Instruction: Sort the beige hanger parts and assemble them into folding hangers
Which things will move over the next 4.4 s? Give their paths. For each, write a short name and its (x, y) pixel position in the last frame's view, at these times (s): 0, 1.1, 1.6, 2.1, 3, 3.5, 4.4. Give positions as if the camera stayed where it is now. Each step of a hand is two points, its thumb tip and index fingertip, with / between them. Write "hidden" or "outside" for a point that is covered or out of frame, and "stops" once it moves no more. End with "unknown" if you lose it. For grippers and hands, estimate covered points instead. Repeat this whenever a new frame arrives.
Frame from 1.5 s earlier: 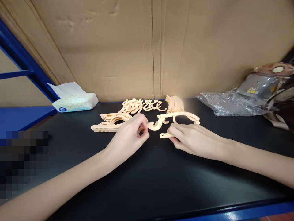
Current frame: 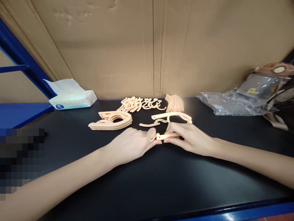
beige folding hanger: (179, 124) (179, 126) (178, 126) (177, 131) (181, 133) (179, 132) (174, 138)
small beige hanger clip: (153, 139) hidden (149, 141) (152, 145) (158, 153) (169, 139) (161, 136)
left hand: (158, 141)/(148, 142) (155, 144)/(150, 147) (150, 139)/(149, 142) (151, 144)/(150, 146) (163, 155)/(165, 158) (164, 155)/(170, 143) (157, 138)/(149, 139)
right hand: (167, 140)/(173, 140) (166, 145)/(168, 143) (177, 113)/(177, 121) (171, 122)/(171, 118) (176, 113)/(174, 115) (176, 112)/(172, 109) (170, 127)/(164, 120)

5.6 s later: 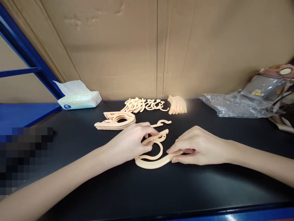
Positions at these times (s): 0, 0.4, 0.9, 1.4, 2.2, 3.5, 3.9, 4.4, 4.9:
beige folding hanger: (153, 153) (156, 152) (154, 150) (152, 136) (157, 137) (157, 135) (157, 135) (157, 137) (157, 142)
small beige hanger clip: (158, 124) (160, 124) (198, 132) (201, 137) (190, 131) (186, 137) (184, 137) (183, 142) (190, 148)
left hand: (151, 141)/(159, 137) (153, 142)/(163, 140) (151, 138)/(161, 138) (158, 129)/(161, 126) (173, 150)/(164, 147) (171, 144)/(175, 142) (170, 143)/(175, 143) (170, 145)/(173, 146) (162, 138)/(168, 135)
right hand: (174, 160)/(172, 159) (173, 126)/(169, 125) (193, 122)/(190, 128) (185, 127)/(193, 128) (187, 133)/(190, 135) (176, 139)/(186, 144) (177, 139)/(186, 143) (178, 143)/(185, 142) (191, 149)/(190, 155)

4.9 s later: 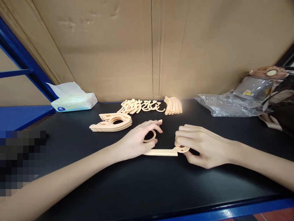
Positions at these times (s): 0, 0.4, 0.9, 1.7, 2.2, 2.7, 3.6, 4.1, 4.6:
beige folding hanger: (153, 142) (154, 141) (152, 152) (163, 142) (169, 141) (168, 130) (167, 134) (127, 113) (115, 118)
small beige hanger clip: hidden hidden hidden (157, 135) (163, 134) (162, 125) hidden hidden hidden
small beige hanger clip: (185, 148) (168, 143) (162, 159) (169, 139) (162, 146) (162, 136) (158, 139) hidden hidden
left hand: (158, 139)/(163, 135) (157, 134)/(157, 123) (157, 130)/(155, 124) (149, 134)/(160, 128) (165, 157)/(166, 125) (163, 143)/(165, 121) (158, 144)/(166, 121) (125, 124)/(129, 103) (109, 126)/(117, 111)
right hand: (186, 149)/(185, 154) (180, 146)/(166, 146) (172, 180)/(165, 167) (177, 133)/(170, 129) (175, 150)/(162, 131) (179, 128)/(182, 133) (177, 130)/(177, 138) (178, 123)/(173, 129) (177, 126)/(174, 132)

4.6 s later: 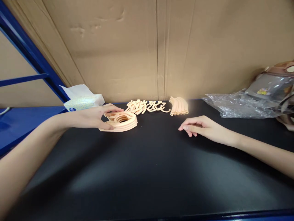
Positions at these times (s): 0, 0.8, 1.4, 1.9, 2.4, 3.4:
left hand: (115, 126)/(123, 112) (116, 127)/(124, 110) (111, 128)/(119, 109) (112, 128)/(118, 109) (111, 128)/(118, 109) (110, 128)/(116, 107)

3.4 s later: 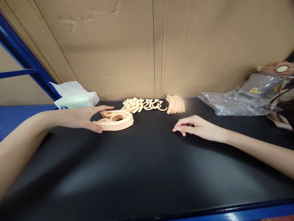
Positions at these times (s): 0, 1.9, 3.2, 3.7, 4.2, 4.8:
pair of curved beige hanger arms: hidden (180, 101) (167, 130) (166, 133) (162, 137) (162, 136)
left hand: (105, 127)/(111, 106) (164, 152)/(168, 138) (151, 133)/(153, 130) (152, 136)/(152, 136) (148, 141)/(153, 137) (148, 141)/(152, 138)
right hand: (178, 128)/(174, 133) (178, 100)/(181, 102) (176, 134)/(170, 133) (172, 136)/(168, 134) (172, 145)/(168, 137) (172, 144)/(167, 137)

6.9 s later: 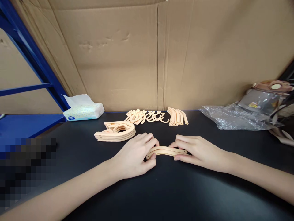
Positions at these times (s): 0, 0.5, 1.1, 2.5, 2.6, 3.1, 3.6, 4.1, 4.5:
left hand: (152, 155)/(157, 152) (152, 154)/(160, 145) (153, 155)/(160, 147) (153, 154)/(160, 150) (153, 154)/(160, 150) (153, 155)/(160, 149) (159, 158)/(162, 140) stops

